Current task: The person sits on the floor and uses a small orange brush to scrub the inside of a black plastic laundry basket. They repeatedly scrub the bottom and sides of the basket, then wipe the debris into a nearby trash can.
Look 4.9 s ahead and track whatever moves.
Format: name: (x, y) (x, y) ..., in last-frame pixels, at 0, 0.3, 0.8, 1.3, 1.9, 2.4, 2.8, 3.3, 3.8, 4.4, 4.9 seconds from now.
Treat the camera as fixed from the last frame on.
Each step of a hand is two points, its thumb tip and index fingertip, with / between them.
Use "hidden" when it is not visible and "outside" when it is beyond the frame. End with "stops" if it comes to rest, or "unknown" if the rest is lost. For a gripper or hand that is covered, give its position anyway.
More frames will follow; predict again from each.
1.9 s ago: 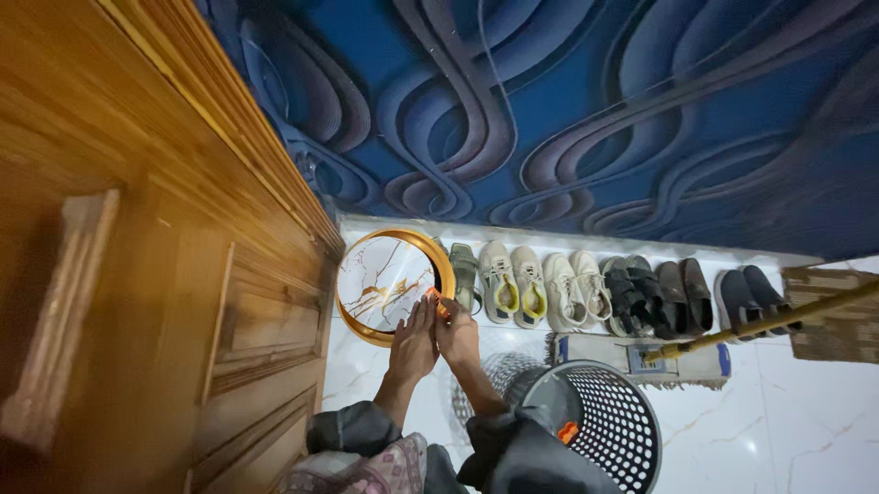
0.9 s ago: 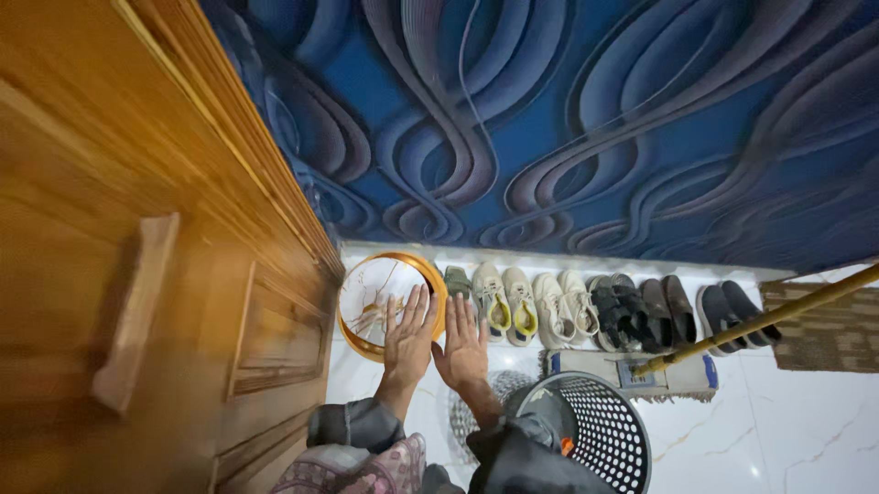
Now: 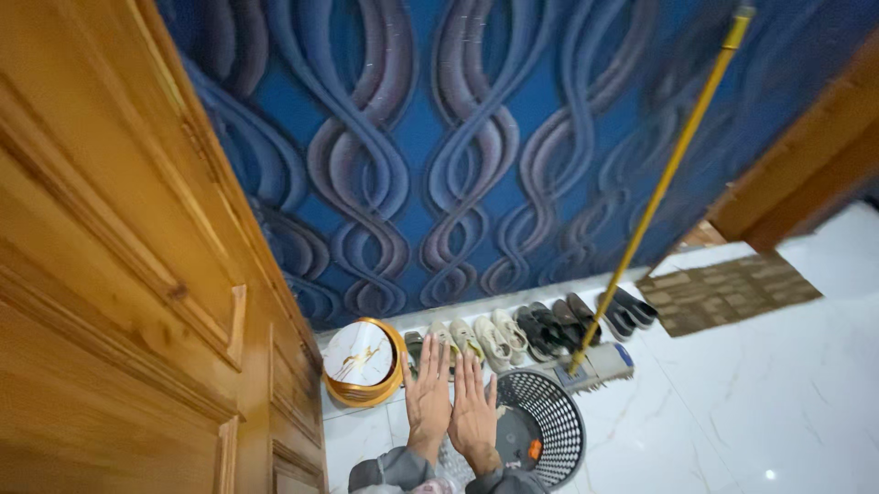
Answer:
left hand: (445, 376)/(444, 339) (463, 390)/(467, 352) (514, 390)/(517, 349) (562, 408)/(569, 368) (582, 424)/(590, 383) (558, 429)/(565, 379) (545, 432)/(550, 385) (537, 427)/(531, 394) (515, 441)/(511, 414) (499, 440)/(494, 436) (499, 431)/(495, 425)
right hand: (452, 401)/(463, 358) (474, 396)/(495, 356) (524, 397)/(544, 357) (572, 415)/(592, 376) (590, 429)/(612, 390) (579, 418)/(594, 378) (581, 415)/(588, 374) (552, 417)/(551, 382) (527, 427)/(520, 397) (517, 428)/(508, 405) (517, 433)/(509, 408)

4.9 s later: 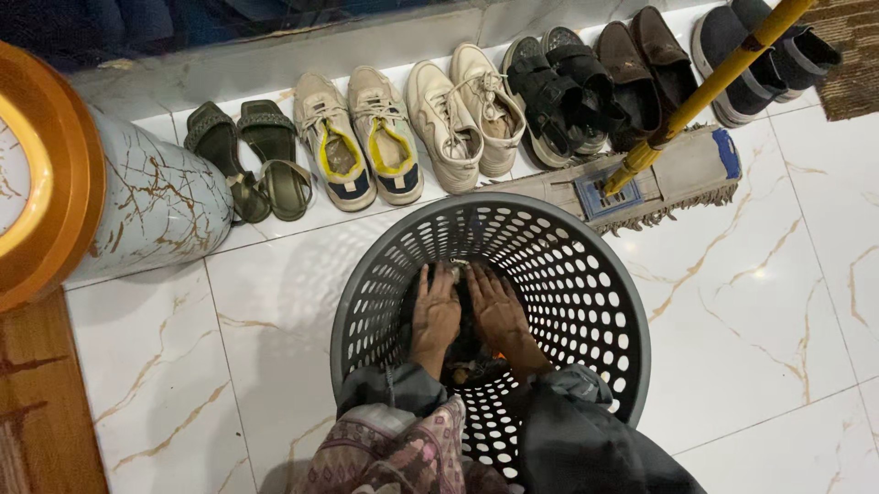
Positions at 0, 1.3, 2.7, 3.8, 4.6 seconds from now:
crumpled beige scrap: (455, 273) (501, 304) outside outside (86, 368)
left hand: (449, 307)/(445, 295) (473, 297)/(491, 236) outside/(559, 485) unknown
right hand: (482, 308)/(473, 267) (511, 326)/(520, 287) outside unknown

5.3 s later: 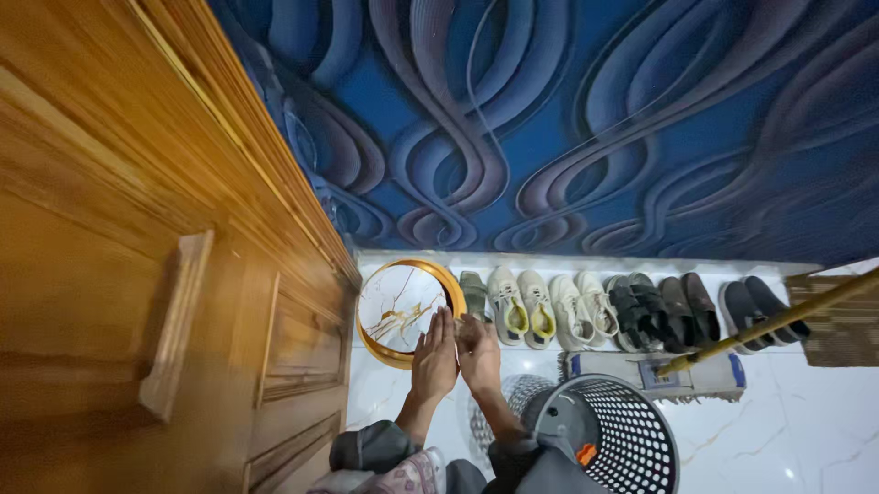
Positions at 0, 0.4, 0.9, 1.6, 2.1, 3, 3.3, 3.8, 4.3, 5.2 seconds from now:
left hand: (450, 349)/(444, 310) (448, 344)/(442, 312) (437, 344)/(437, 310) (454, 357)/(468, 310) (479, 418)/(492, 367) outside outside outside outside outside/(629, 489)
right hand: (459, 337)/(465, 316) (456, 327)/(461, 307) (446, 341)/(461, 307) (463, 370)/(491, 322) (485, 432)/(540, 393) outside outside outside outside outside

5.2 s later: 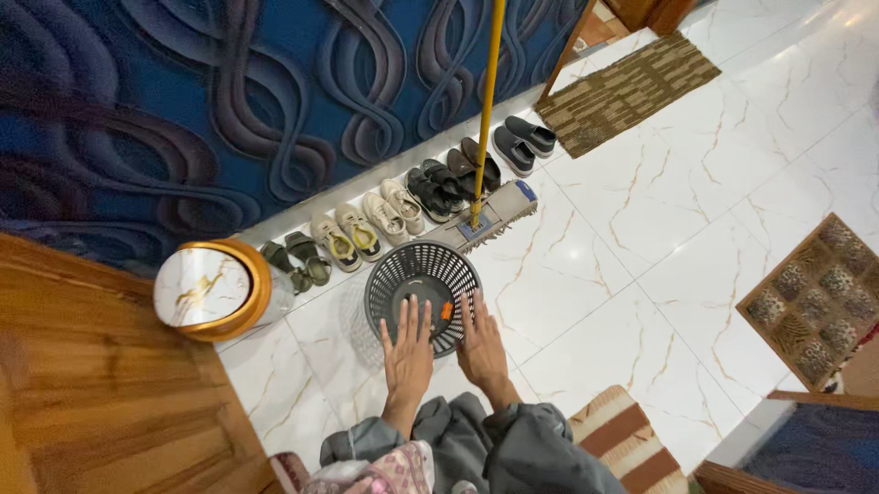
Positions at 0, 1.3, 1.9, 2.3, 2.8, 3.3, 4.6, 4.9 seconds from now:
small orange brush-like item: (446, 310) (455, 322) (432, 318) (428, 316) (424, 313) (420, 310) (448, 317) (439, 337)
left hand: (429, 347)/(426, 303) (420, 337)/(423, 308) (411, 335)/(413, 305) (404, 334)/(404, 306) (407, 324)/(404, 301) (410, 334)/(414, 302) (441, 308)/(443, 274) (429, 330)/(432, 293)
right hand: (457, 343)/(466, 295) (446, 335)/(469, 323) (442, 322)/(447, 308) (423, 336)/(419, 315) (408, 351)/(403, 329) (429, 333)/(427, 313) (444, 321)/(453, 281) (438, 346)/(449, 302)

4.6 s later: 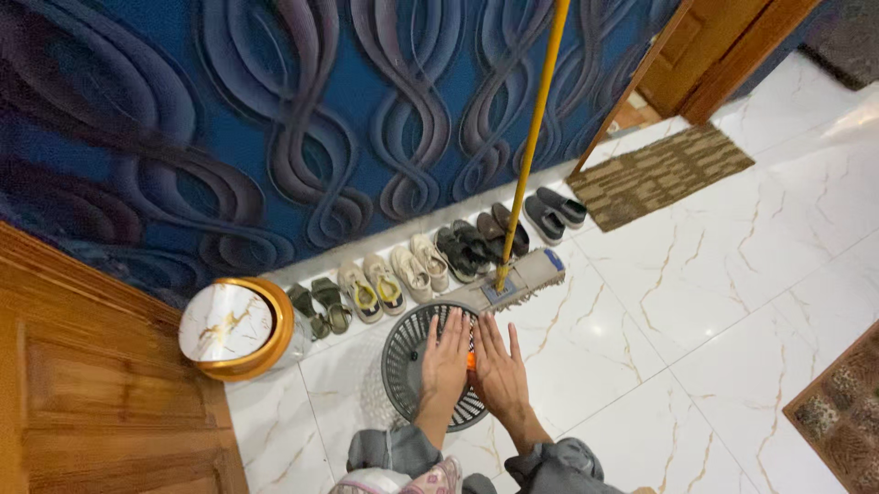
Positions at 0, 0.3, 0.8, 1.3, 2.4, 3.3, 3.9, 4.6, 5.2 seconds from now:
small orange brush-like item: (471, 361) (461, 382) (438, 417) (442, 425) (318, 395) (289, 309) (305, 323) hidden hidden
white marble-patterned trash can swing lid: (225, 322) (225, 322) (225, 322) (225, 322) (225, 322) (225, 322) (252, 333) (258, 334) (236, 330)
left hand: (463, 352)/(466, 315) (451, 373)/(455, 333) (425, 407)/(431, 358) (423, 414)/(424, 361) (307, 394)/(288, 346) (274, 337)/(257, 291) (310, 349)/(291, 321) (308, 352)/(292, 327) (289, 336)/(284, 292)
right hand: (467, 364)/(478, 321) (460, 391)/(474, 343) (438, 425)/(456, 372) (443, 431)/(454, 374) (333, 402)/(323, 345) (292, 318)/(293, 297) (308, 328)/(309, 314) (317, 341)/(316, 312) (305, 336)/(303, 289)

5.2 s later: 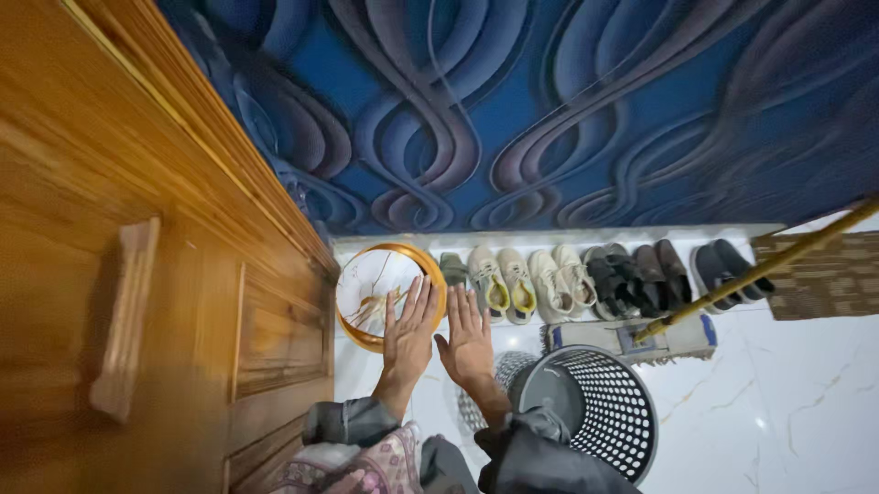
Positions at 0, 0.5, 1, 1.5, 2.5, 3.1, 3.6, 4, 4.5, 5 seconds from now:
black perforated plastic basket: (582, 417) (582, 417) (582, 417) (582, 417) (582, 417) (582, 417) (582, 417) (582, 417) (567, 384) (565, 358)
left hand: (423, 334)/(433, 286) (446, 389)/(461, 342) (505, 475)/(532, 423) outside/(663, 473) outside/(669, 489) outside/(616, 479) outside/(570, 469) (523, 493)/(541, 461) (531, 462)/(546, 435) (537, 420)/(554, 392)
right hand: (437, 339)/(453, 290) (456, 392)/(489, 340) (514, 472)/(567, 429) outside outside outside/(654, 489) outside/(578, 469) (530, 493)/(544, 458) (542, 463)/(555, 431) (559, 429)/(577, 393)

